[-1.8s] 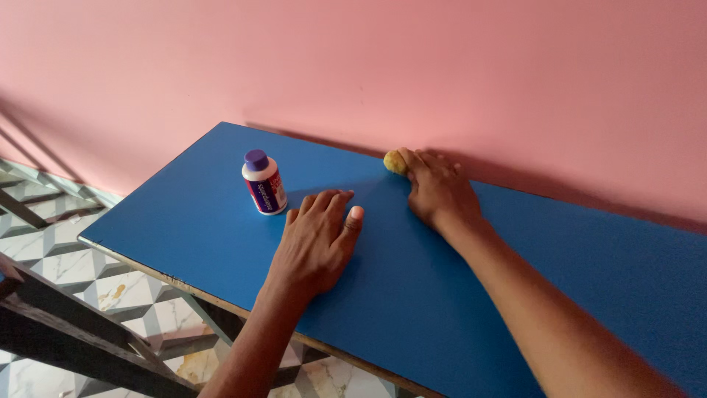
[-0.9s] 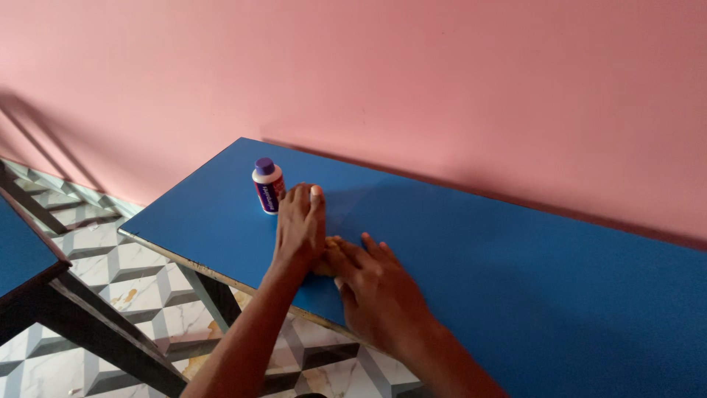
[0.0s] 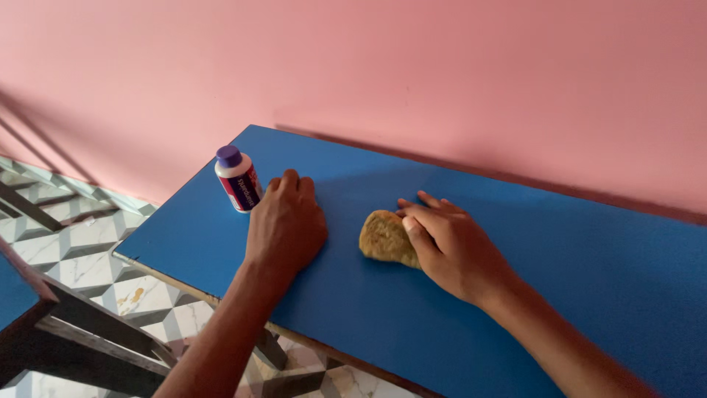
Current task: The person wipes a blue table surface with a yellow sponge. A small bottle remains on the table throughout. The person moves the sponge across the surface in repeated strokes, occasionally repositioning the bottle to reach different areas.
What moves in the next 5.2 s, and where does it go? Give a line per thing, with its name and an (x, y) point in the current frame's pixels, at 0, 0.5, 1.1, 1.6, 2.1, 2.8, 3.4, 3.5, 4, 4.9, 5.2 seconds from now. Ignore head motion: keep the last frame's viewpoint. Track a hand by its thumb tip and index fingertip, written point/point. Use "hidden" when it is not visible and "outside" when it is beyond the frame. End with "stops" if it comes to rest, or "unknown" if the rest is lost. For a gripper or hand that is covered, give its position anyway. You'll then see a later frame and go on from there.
yellow sponge: (390, 239) (398, 220) (356, 316) (346, 296) (353, 202) (346, 224) (356, 306) (346, 310) (264, 294) (335, 159) (295, 211)
left hand: (314, 205)/(305, 200) (319, 205)/(305, 203) (326, 203)/(314, 201) (325, 204)/(328, 174) (318, 191)/(318, 177) (320, 192)/(319, 177) (298, 203)/(302, 201) (304, 204)/(307, 205) (288, 188)/(299, 198) (285, 188)/(295, 175) (267, 179)/(281, 169)
right hand: (407, 225)/(398, 217) (397, 239)/(402, 201) (358, 349)/(348, 305) (351, 322)/(331, 282) (361, 221)/(351, 202) (363, 243)/(346, 218) (355, 323)/(339, 284) (351, 335)/(330, 297) (262, 315)/(254, 281) (336, 172)/(335, 157) (300, 232)/(293, 211)

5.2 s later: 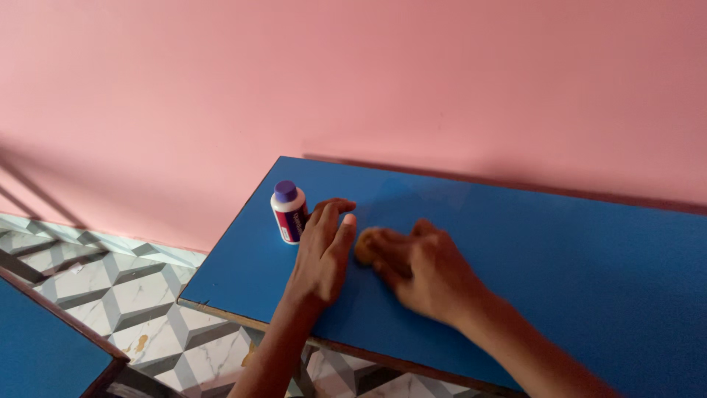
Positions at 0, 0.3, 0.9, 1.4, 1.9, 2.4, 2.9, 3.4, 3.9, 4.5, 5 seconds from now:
yellow sponge: (370, 247) (368, 252) (378, 167) (337, 248) (325, 306) (431, 204) (472, 202) (474, 269) (470, 294) (675, 239) (541, 300)
small white bottle with purple cap: (291, 213) (291, 213) (291, 213) (291, 213) (261, 203) (328, 216) (415, 223) (440, 216) stops
left hand: (347, 219)/(349, 206) (317, 207)/(323, 200) (317, 204)/(330, 200) (309, 212)/(326, 215) (298, 216)/(249, 191) (356, 229)/(332, 215) (441, 240)/(420, 216) (406, 216)/(385, 203) (355, 217)/(342, 210) (395, 246)/(377, 206) (396, 247)/(373, 205)
right hand: (379, 268)/(367, 247) (380, 266)/(364, 253) (386, 173)/(379, 171) (347, 262)/(339, 251) (327, 340)/(317, 299) (438, 215)/(440, 209) (476, 212)/(480, 201) (478, 300)/(473, 257) (483, 323)/(458, 279) (686, 264)/(689, 226) (538, 341)/(552, 283)

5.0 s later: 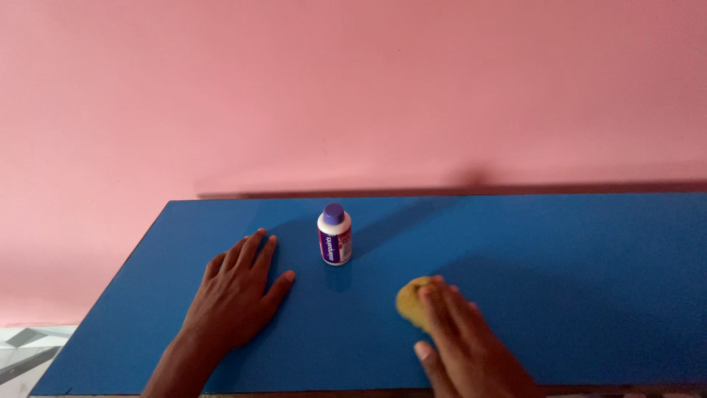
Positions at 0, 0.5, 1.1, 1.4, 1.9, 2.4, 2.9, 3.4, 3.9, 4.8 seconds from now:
yellow sponge: (419, 302) (254, 304) (289, 209) (328, 196) (258, 215) (153, 318) (162, 309) (143, 332) (163, 385) (142, 274)
small white bottle with purple cap: (335, 235) (335, 235) (340, 244) (366, 244) (327, 258) stops
left hand: (291, 275)/(268, 237) (234, 250)/(228, 241) (210, 246)/(210, 243) (205, 246)/(207, 244) (167, 246)/(183, 237) (115, 270)/(120, 263) (82, 267)/(101, 268) (81, 271)/(102, 267) (67, 269)/(100, 260) (80, 277)/(95, 257)
right hand: (420, 341)/(426, 285) (265, 338)/(254, 293) (297, 227)/(297, 200) (329, 216)/(334, 186) (269, 236)/(267, 207) (182, 338)/(154, 302) (205, 321)/(154, 291) (178, 352)/(143, 316) outside/(150, 372) (149, 275)/(139, 255)

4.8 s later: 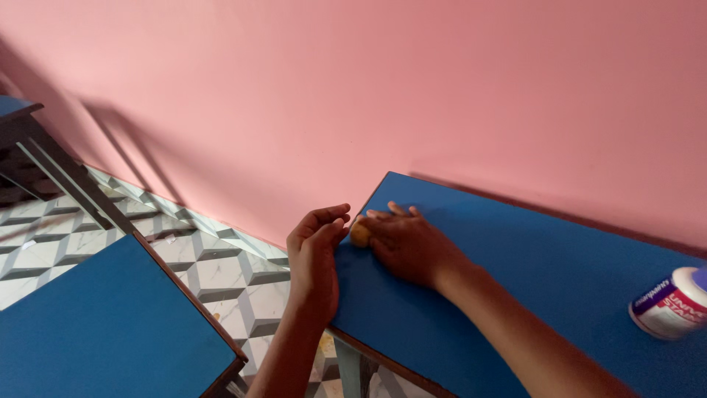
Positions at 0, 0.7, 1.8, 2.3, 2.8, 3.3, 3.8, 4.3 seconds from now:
yellow sponge: (362, 233) (402, 186) hidden (382, 193) (427, 197) (451, 226) (514, 339) outside
left hand: (338, 223)/(346, 209) (318, 216)/(338, 206) (327, 246)/(323, 231) (385, 234)/(369, 257) (375, 230)/(359, 257) (380, 224)/(344, 213) (405, 251)/(403, 219) (527, 264)/(501, 237)
right hand: (372, 236)/(360, 216) (414, 195)/(408, 178) (334, 276)/(316, 266) (389, 198)/(383, 185) (438, 204)/(432, 194) (453, 242)/(462, 217) (527, 367)/(519, 324) outside

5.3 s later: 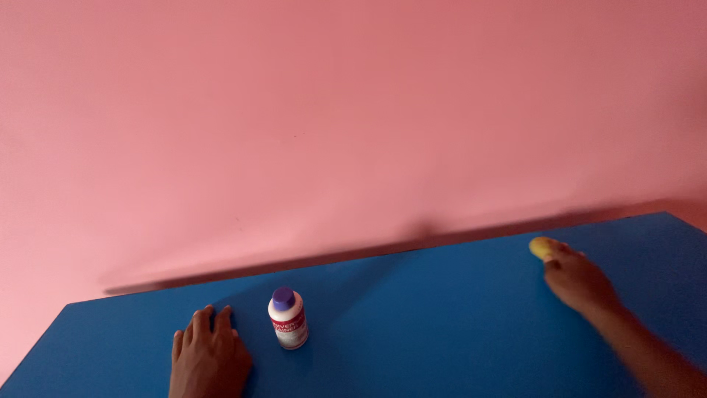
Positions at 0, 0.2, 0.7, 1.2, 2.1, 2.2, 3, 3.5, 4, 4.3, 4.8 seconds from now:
yellow sponge: (542, 249) (470, 261) (518, 285) (411, 356) (506, 284) (557, 273) (621, 284) (589, 319) (612, 285) (670, 294) (663, 274)
left hand: (232, 336)/(222, 308) (238, 334)/(228, 307) (242, 326)/(234, 301) (205, 333)/(204, 315) (403, 328)/(395, 302) (417, 329)/(403, 296) (453, 319)/(454, 282) (451, 318)/(442, 273) (454, 306)/(434, 287) (456, 281)/(422, 278) (487, 298)/(492, 264)
right hand: (552, 258)/(558, 238) (475, 274)/(473, 256) (533, 294)/(515, 267) (426, 377)/(412, 335) (528, 303)/(506, 270) (562, 288)/(553, 252) (628, 303)/(632, 276) (612, 341)/(590, 304) (624, 306)/(627, 268) outside/(669, 278) (677, 299)/(677, 264)

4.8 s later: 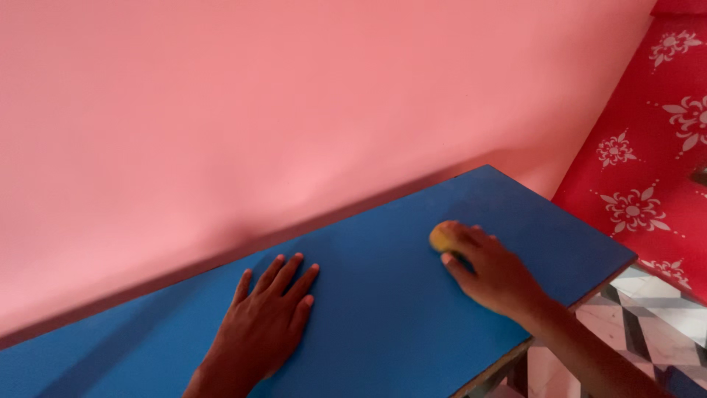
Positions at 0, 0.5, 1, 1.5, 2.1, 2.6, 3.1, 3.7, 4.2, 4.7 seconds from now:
yellow sponge: (446, 238) (512, 216) (484, 221) (498, 202) (297, 268) (240, 294) (257, 287) (219, 327) (228, 324) (270, 271)
left hand: (307, 300)/(312, 263) (308, 306)/(314, 267) (301, 308)/(307, 264) (314, 294)/(319, 249) (247, 316)/(246, 284) (224, 342)/(220, 300) (221, 340)/(204, 305) (219, 345)/(202, 309) (201, 340)/(196, 312) (192, 341)/(189, 314)
right hand: (456, 256)/(454, 227) (520, 211)/(523, 203) (481, 234)/(473, 213) (499, 214)/(495, 198) (314, 290)/(291, 267) (257, 325)/(234, 292) (278, 318)/(250, 283) (253, 354)/(213, 329) (268, 344)/(223, 320) (278, 300)/(261, 274)

